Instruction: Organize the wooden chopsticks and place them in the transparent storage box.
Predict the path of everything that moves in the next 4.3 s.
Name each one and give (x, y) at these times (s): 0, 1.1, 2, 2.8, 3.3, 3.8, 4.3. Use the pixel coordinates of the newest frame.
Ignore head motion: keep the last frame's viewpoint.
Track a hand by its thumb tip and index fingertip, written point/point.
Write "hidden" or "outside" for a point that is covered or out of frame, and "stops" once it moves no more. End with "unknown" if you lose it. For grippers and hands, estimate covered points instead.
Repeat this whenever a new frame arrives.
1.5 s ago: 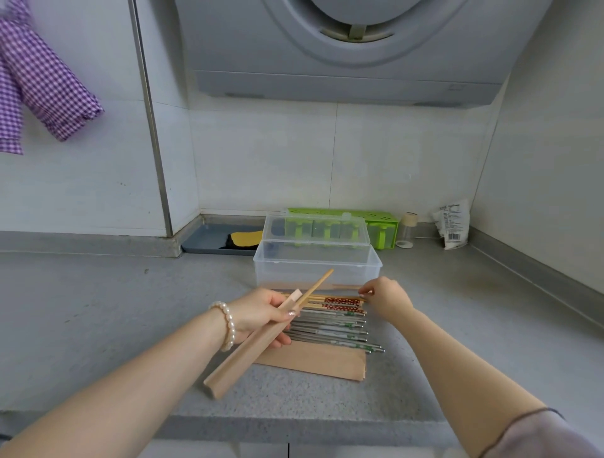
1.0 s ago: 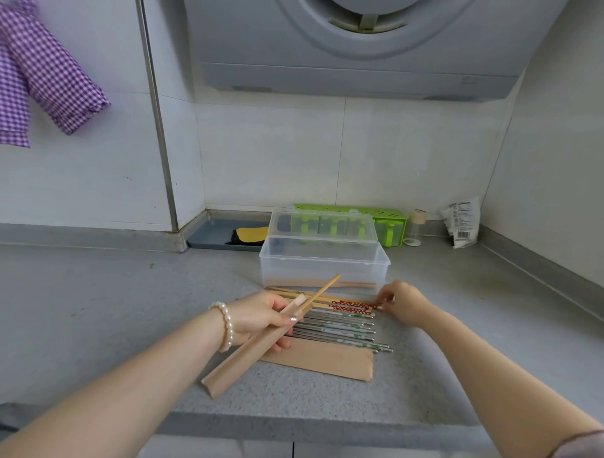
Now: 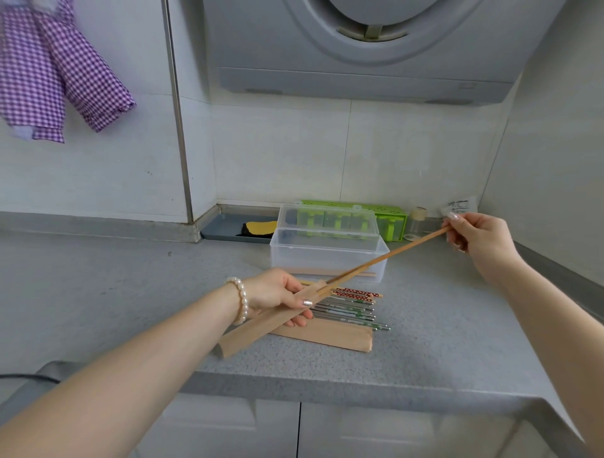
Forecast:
brown paper sleeve: (272, 320) (278, 328) (280, 329) (275, 326) (274, 326) (274, 327) (289, 306)
plain wooden chopstick: (328, 288) (337, 293) (338, 295) (332, 290) (329, 292) (330, 295) (342, 280)
plain wooden chopstick: (387, 256) (373, 270) (361, 280) (333, 285) (330, 287) (330, 291) (343, 275)
left hand: (308, 305)/(313, 305) (315, 312)/(320, 311) (316, 315)/(321, 315) (315, 308)/(317, 310) (312, 309)/(316, 309) (314, 312)/(319, 312) (327, 289)/(333, 292)
right hand: (452, 213)/(443, 227) (429, 224)/(416, 237) (415, 250)/(416, 247) (377, 262)/(367, 257) (367, 274)/(359, 267) (370, 281)/(362, 272) (381, 255)/(377, 253)

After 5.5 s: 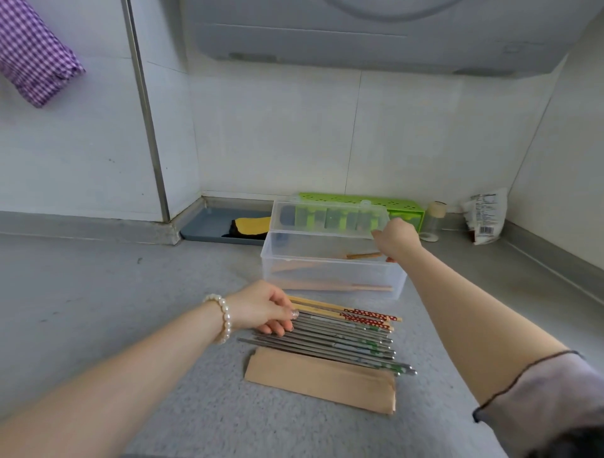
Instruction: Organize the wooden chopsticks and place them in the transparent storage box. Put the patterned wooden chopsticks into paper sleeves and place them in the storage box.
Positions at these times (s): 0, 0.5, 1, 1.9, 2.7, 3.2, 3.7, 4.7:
brown paper sleeve: (321, 380) (321, 380) (321, 380) (337, 371) (323, 374) (324, 371) (320, 321) (277, 391)
red-patterned wooden chopstick: hidden hidden (329, 319) (329, 319) (336, 316) (373, 294) (444, 282) (457, 314)
left hand: (296, 313)/(297, 314) (315, 342)/(315, 336) (328, 383)/(323, 348) (358, 387)/(354, 354) (347, 385)/(349, 360) (345, 377)/(347, 361) (326, 303)/(323, 313) (330, 342)/(343, 339)
right hand: (377, 230)/(386, 244) (376, 316)/(379, 315) (384, 322)/(382, 319) (398, 318)/(399, 319) (393, 314)/(394, 311) (438, 272)/(442, 275) (513, 265)/(501, 277) (537, 240)/(520, 259)

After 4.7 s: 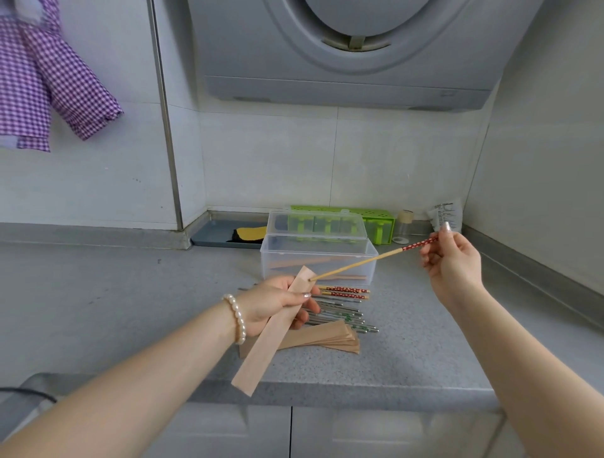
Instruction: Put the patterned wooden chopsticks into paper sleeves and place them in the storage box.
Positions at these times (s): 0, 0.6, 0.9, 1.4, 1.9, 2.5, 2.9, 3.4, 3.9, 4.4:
brown paper sleeve: (275, 330) (274, 345) (276, 350) (275, 350) (263, 347) (255, 345) (249, 341) (257, 336) (264, 339) (269, 342)
red-patterned wooden chopstick: (377, 258) (367, 278) (332, 310) (313, 312) (298, 308) (292, 309) (290, 309) (299, 303) (309, 309) (313, 310)
red-patterned wooden chopstick: hidden hidden hidden hidden (309, 286) (314, 288) (315, 286) (357, 264) (362, 274) (318, 303)
left hand: (311, 297)/(320, 295) (321, 298)/(332, 319) (328, 301)/(335, 327) (319, 300)/(327, 322) (301, 305)/(304, 315) (298, 308)/(296, 314) (294, 307)/(294, 315) (300, 305)/(303, 310) (312, 311)/(313, 315) (313, 311)/(316, 315)
right hand: (445, 224)/(434, 236) (420, 231)/(422, 246) (371, 274)/(374, 289) (355, 263)/(349, 277) (354, 294)/(352, 293) (357, 295)/(356, 293) (364, 288)/(362, 289) (421, 234)/(409, 239) (409, 227)/(410, 241) (357, 261)/(346, 269)

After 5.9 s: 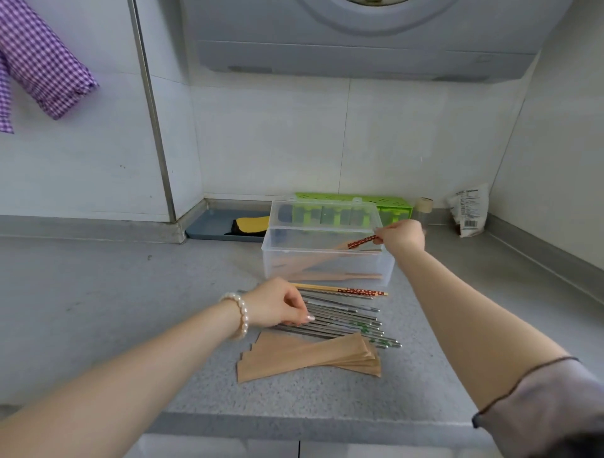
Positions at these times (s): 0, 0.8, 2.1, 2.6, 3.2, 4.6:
brown paper sleeve: (311, 260) (320, 300) stops
red-patterned wooden chopstick: (343, 248) (343, 282) stops
red-patterned wooden chopstick: (343, 246) (343, 279) stops
brown paper sleeve: (302, 357) (304, 357) (313, 355) (309, 323) (281, 343) (274, 365)
red-patterned wooden chopstick: (332, 291) (322, 288) (321, 292) (346, 254) (408, 284) (397, 299)
left hand: (314, 316)/(308, 318) (326, 358)/(324, 338) (332, 363)/(328, 335) (324, 323)/(327, 308) (313, 310)/(325, 304) (311, 311)/(321, 312)
right hand: (377, 227)/(376, 237) (374, 293)/(360, 287) (349, 330)/(352, 329) (385, 274)/(369, 296) (439, 267)/(443, 267) (432, 273)/(439, 267)

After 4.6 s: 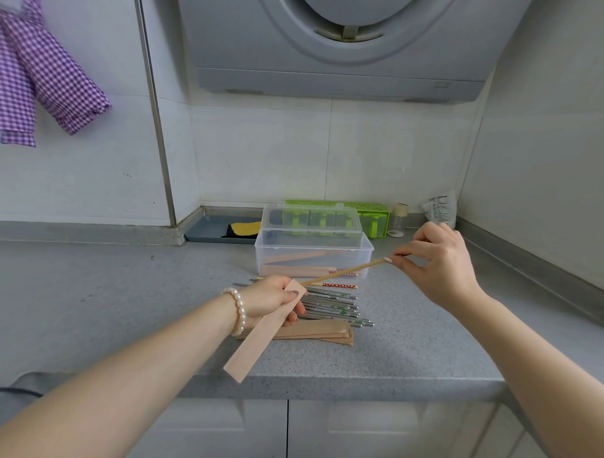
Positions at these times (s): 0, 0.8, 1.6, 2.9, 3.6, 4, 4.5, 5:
brown paper sleeve: (265, 330) (267, 331) (259, 330) (286, 340) (284, 337) (277, 335) (268, 341) (262, 333)
red-patterned wooden chopstick: (357, 269) (357, 271) (363, 287) (348, 281) (319, 298) (313, 298) (296, 298) (296, 298)
red-patterned wooden chopstick: (316, 284) (316, 284) (316, 284) (316, 284) (316, 284) (316, 284) (308, 282) (323, 224)
left hand: (296, 293)/(305, 294) (298, 288)/(307, 296) (310, 302)/(314, 309) (328, 292)/(322, 299) (323, 285)/(319, 293) (313, 289)/(311, 297) (297, 311)/(304, 303) (293, 312)/(294, 306)
right hand: (391, 257)/(397, 253) (391, 260)/(398, 255) (388, 268)/(399, 276) (397, 239)/(392, 235) (349, 251)/(341, 263) (362, 266)/(361, 266) (345, 287)/(347, 286) (376, 244)/(376, 240)

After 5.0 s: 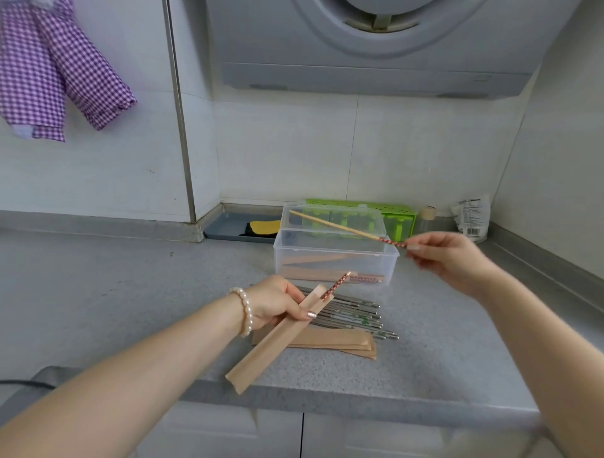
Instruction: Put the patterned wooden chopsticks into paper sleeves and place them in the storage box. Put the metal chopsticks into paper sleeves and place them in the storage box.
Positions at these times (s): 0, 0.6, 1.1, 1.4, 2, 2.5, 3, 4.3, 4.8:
brown paper sleeve: (278, 340) (287, 346) (285, 346) (297, 347) (297, 354) (295, 354) (347, 232) (316, 269) (316, 269)
red-patterned wooden chopstick: (315, 305) (324, 310) (327, 316) (338, 314) (337, 314) (335, 314) (389, 232) (345, 270) (345, 270)
red-patterned wooden chopstick: (349, 229) (404, 268) (399, 269) (385, 279) (337, 308) (335, 310) (389, 229) (345, 268) (345, 268)
metal chopstick: hidden hidden hidden hidden hidden hidden (324, 291) (319, 291) (337, 269)
left hand: (312, 320)/(313, 313) (321, 331)/(323, 322) (327, 333)/(327, 325) (337, 334)/(339, 324) (334, 334)/(334, 326) (329, 336)/(332, 329) (302, 231)/(298, 254) (320, 342)/(320, 325) (316, 338)/(312, 323)
right hand: (406, 252)/(405, 248) (481, 219)/(464, 230) (454, 212)/(450, 225) (426, 228)/(429, 247) (362, 259)/(359, 283) (363, 277)/(350, 281) (427, 231)/(426, 231) (357, 306)/(359, 304) (377, 283)/(374, 287)

